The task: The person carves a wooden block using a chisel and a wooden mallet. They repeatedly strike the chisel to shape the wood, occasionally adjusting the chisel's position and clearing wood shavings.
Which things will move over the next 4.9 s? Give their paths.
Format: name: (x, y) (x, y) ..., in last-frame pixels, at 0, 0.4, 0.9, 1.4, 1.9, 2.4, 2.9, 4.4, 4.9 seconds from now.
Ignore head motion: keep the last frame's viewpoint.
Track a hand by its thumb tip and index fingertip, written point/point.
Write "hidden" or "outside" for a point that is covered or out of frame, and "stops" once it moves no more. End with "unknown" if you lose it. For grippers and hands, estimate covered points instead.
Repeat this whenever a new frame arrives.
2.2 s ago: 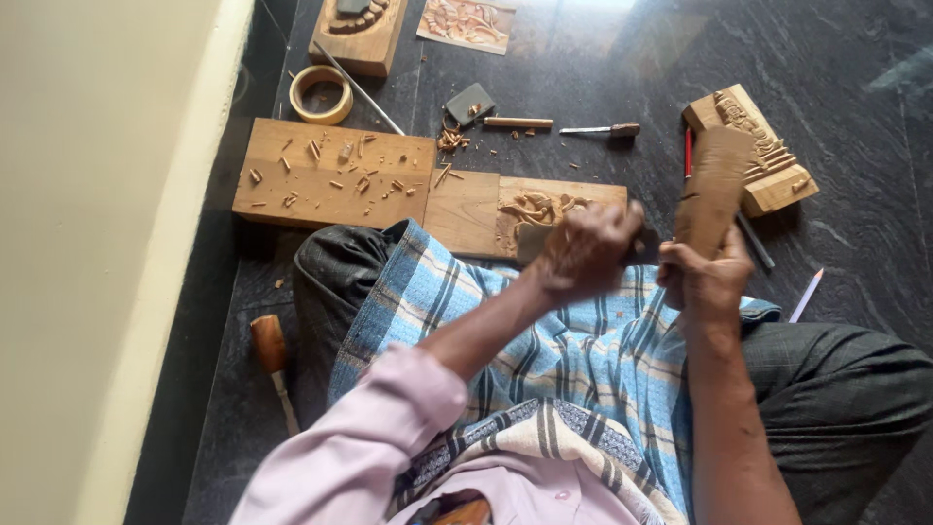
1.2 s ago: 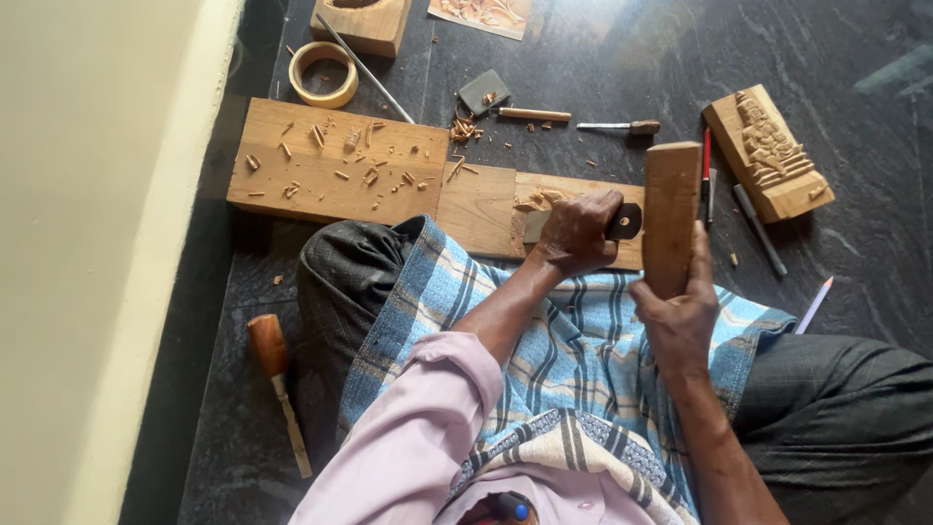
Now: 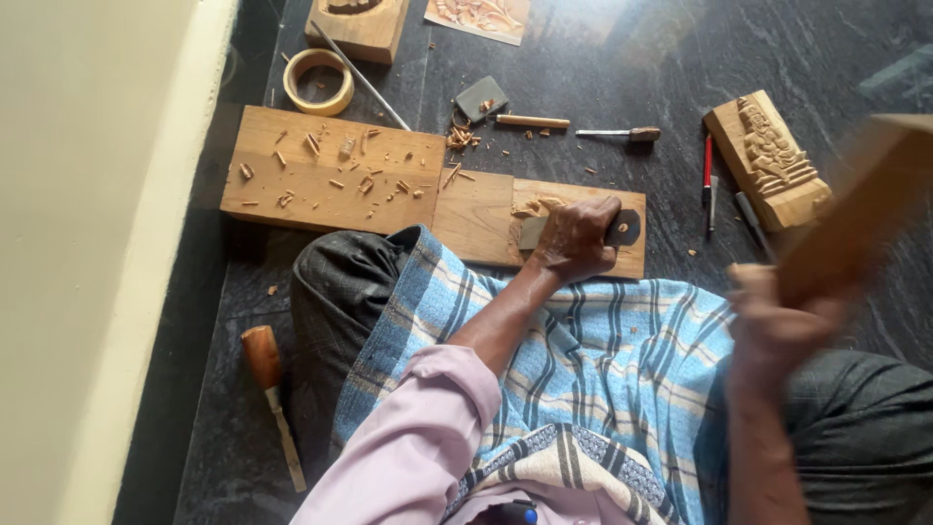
wide flat steel chisel blade: (580, 230) (578, 230) (573, 227) (603, 230) (577, 224) (572, 225) (571, 224) (573, 212) (573, 228)
flat wooden mallet: (845, 219) (795, 213) (858, 227) (835, 223) (852, 228) (863, 240) (726, 215) (675, 218) (742, 217)
left hand: (608, 232)/(608, 224) (605, 229)/(603, 223) (607, 225)/(600, 219) (639, 226)/(632, 227) (611, 220)/(603, 219) (609, 222)/(600, 226) (610, 219)/(599, 220) (626, 208)/(612, 196) (608, 224)/(601, 227)
right hand: (749, 269)/(825, 244) (716, 274)/(811, 228) (752, 261)/(858, 232) (746, 269)/(850, 238) (759, 273)/(865, 248) (744, 258)/(831, 228) (697, 258)/(720, 251) (637, 280)/(700, 216) (674, 263)/(721, 227)

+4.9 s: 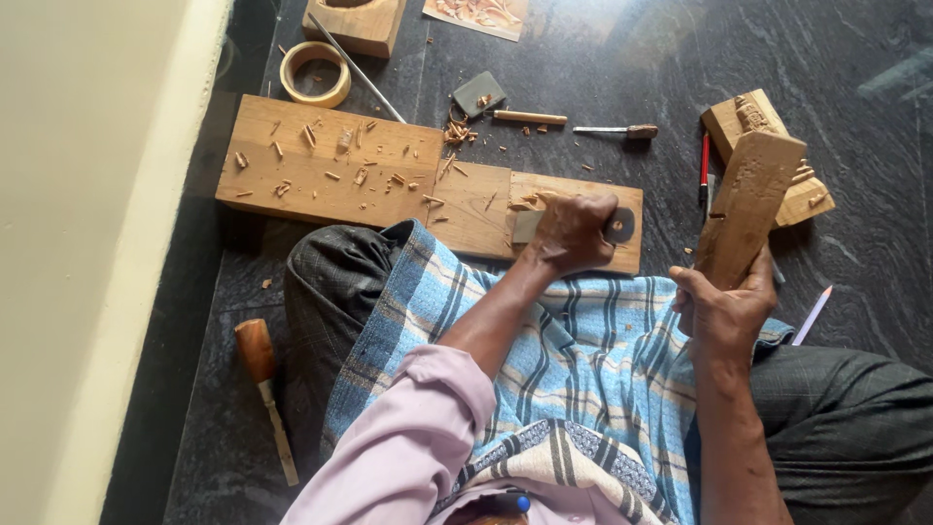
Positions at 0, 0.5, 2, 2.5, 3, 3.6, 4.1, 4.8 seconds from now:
wide flat steel chisel blade: (574, 226) (569, 219) (583, 245) (576, 237) (568, 234) (581, 232) (576, 238) (565, 231)
flat wooden mallet: (745, 219) (655, 220) (773, 226) (820, 224) (652, 241) (833, 229) (795, 218) (712, 224)
left hand: (610, 223)/(602, 226) (604, 213)/(594, 214) (633, 240)/(615, 246) (611, 235)/(602, 235) (612, 232)/(599, 232) (615, 228)/(609, 231) (612, 234)/(604, 236) (606, 227)/(594, 228)
right hand: (676, 263)/(723, 228) (649, 276)/(704, 216) (704, 271)/(758, 234) (703, 279)/(772, 260) (627, 303)/(687, 240) (743, 281)/(846, 245) (698, 276)/(755, 254) (673, 289)/(736, 237)

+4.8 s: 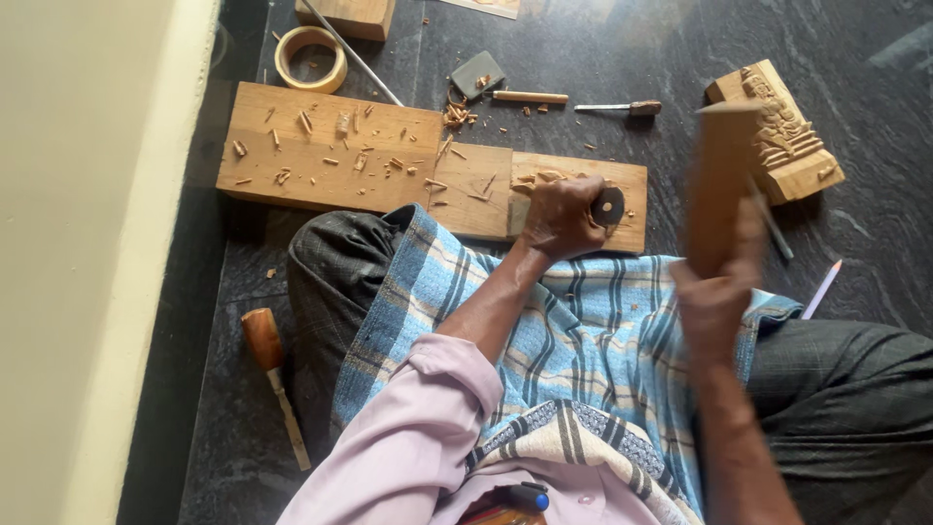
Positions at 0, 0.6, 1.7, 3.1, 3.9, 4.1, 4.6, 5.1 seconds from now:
wide flat steel chisel blade: (569, 211) (577, 215) (587, 229) (595, 221) (579, 211) (577, 207) stops
flat wooden mallet: (719, 197) (837, 192) (825, 210) (762, 215) (843, 188) (665, 204) (743, 181) (813, 182)
left hand: (610, 206)/(598, 207) (614, 212)/(607, 214) (636, 225)/(621, 228) (635, 223)/(632, 220) (613, 207)/(607, 209) (617, 203)/(605, 205) (609, 204)/(600, 210) (612, 200)/(602, 201)
right hand: (680, 265)/(743, 208) (736, 255)/(846, 217) (732, 267)/(827, 231) (686, 272)/(770, 217) (734, 245)/(796, 225) (652, 267)/(699, 214) (683, 239)/(767, 187) (691, 243)/(771, 206)

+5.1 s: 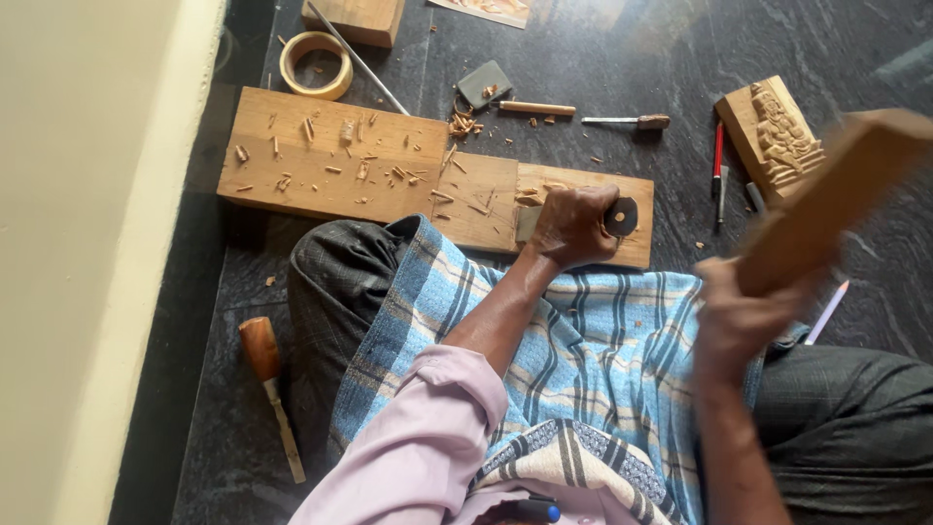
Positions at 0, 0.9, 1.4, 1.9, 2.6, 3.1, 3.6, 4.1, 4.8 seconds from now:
wide flat steel chisel blade: (577, 220) (576, 218) (577, 217) (579, 213) (572, 212) (577, 221) (576, 215) (599, 243) (578, 232)
flat wooden mallet: (822, 209) (787, 216) (750, 200) (668, 213) (660, 211) (757, 210) (667, 217) (784, 220) (739, 217)
left hand: (617, 217)/(607, 218) (614, 215)/(605, 219) (614, 214)/(605, 217) (619, 213)/(608, 211) (616, 205)/(601, 210) (620, 218)/(614, 216) (614, 212)/(603, 211) (662, 244)/(648, 242) (625, 224)/(616, 229)
right hand: (696, 264)/(779, 230) (701, 273)/(806, 230) (687, 260)/(776, 217) (653, 283)/(709, 210) (648, 278)/(703, 204) (682, 265)/(776, 213) (648, 280)/(712, 214) (707, 275)/(796, 221) (689, 279)/(776, 230)

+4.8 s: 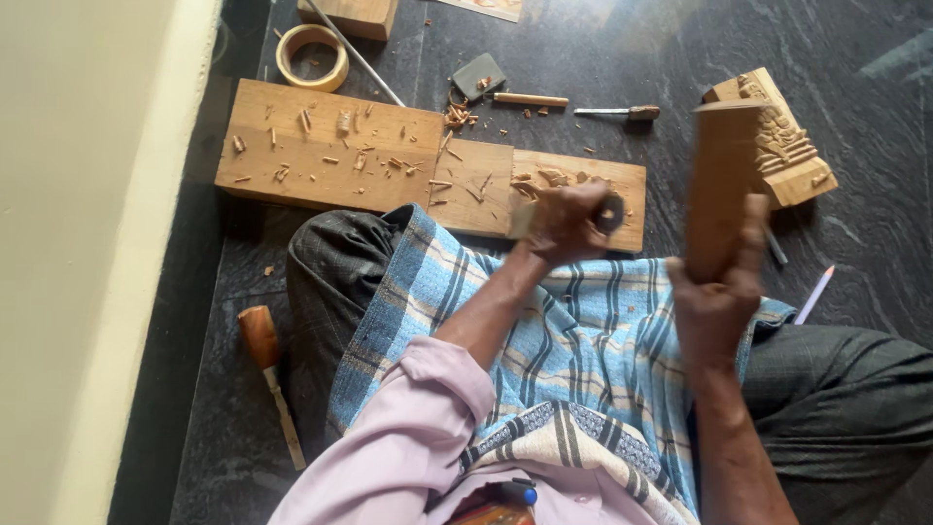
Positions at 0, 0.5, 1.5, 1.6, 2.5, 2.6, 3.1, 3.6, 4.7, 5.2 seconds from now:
flat wooden mallet: (722, 197) (779, 190) (769, 199) (653, 207) (659, 207) (710, 192) (816, 201) (779, 201) (747, 197) (680, 199)
left hand: (614, 209)/(605, 214) (612, 196)/(604, 204) (611, 207)/(602, 209) (608, 200)/(595, 203) (614, 201)/(603, 205) (606, 204)/(598, 209) (611, 206)/(602, 212) (633, 214)/(618, 215) (609, 206)/(599, 209) (609, 203)/(597, 209)
right hand: (675, 259)/(755, 207) (697, 255)/(799, 207) (647, 256)/(724, 201) (621, 273)/(688, 204) (658, 269)/(701, 212) (667, 256)/(731, 204) (713, 251)/(804, 232) (694, 256)/(803, 215) (679, 259)/(750, 211) (649, 256)/(713, 195)

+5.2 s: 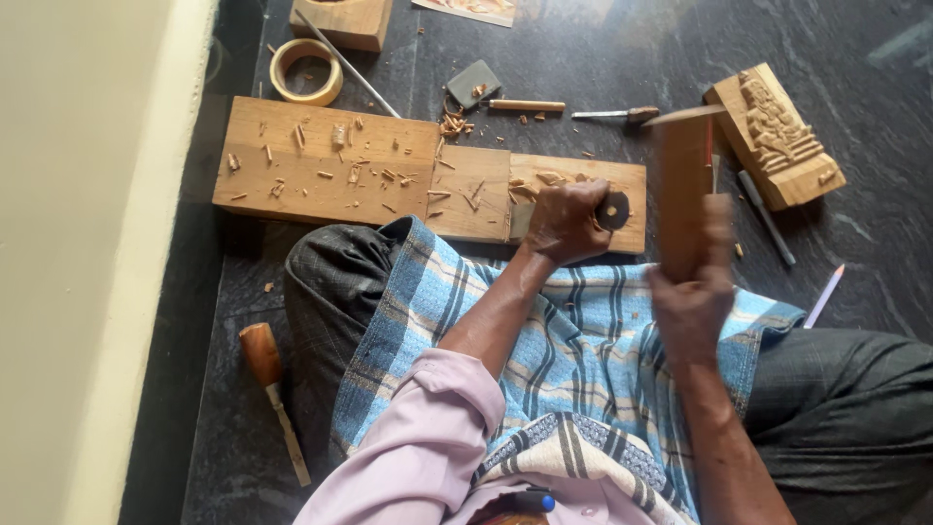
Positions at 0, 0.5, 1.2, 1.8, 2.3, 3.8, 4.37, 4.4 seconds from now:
wide flat steel chisel blade: (570, 216) (571, 216) (573, 219) (574, 223) (569, 226) (562, 194) (494, 90) (454, 78)
flat wooden mallet: (685, 201) (790, 188) (659, 215) (801, 194) (657, 218) (700, 173) (682, 201) (685, 200)
left hand: (612, 206)/(600, 213) (611, 209)/(600, 212) (609, 209)/(599, 208) (609, 214)/(600, 220) (602, 219)/(595, 218) (603, 187)/(591, 190) (515, 80)/(512, 69) (472, 62)/(478, 53)
right hand: (654, 261)/(719, 197) (701, 243)/(787, 198) (642, 284)/(703, 215) (710, 251)/(811, 205) (640, 286)/(703, 220) (656, 234)/(732, 173) (650, 260)/(701, 214) (652, 259)/(699, 219)

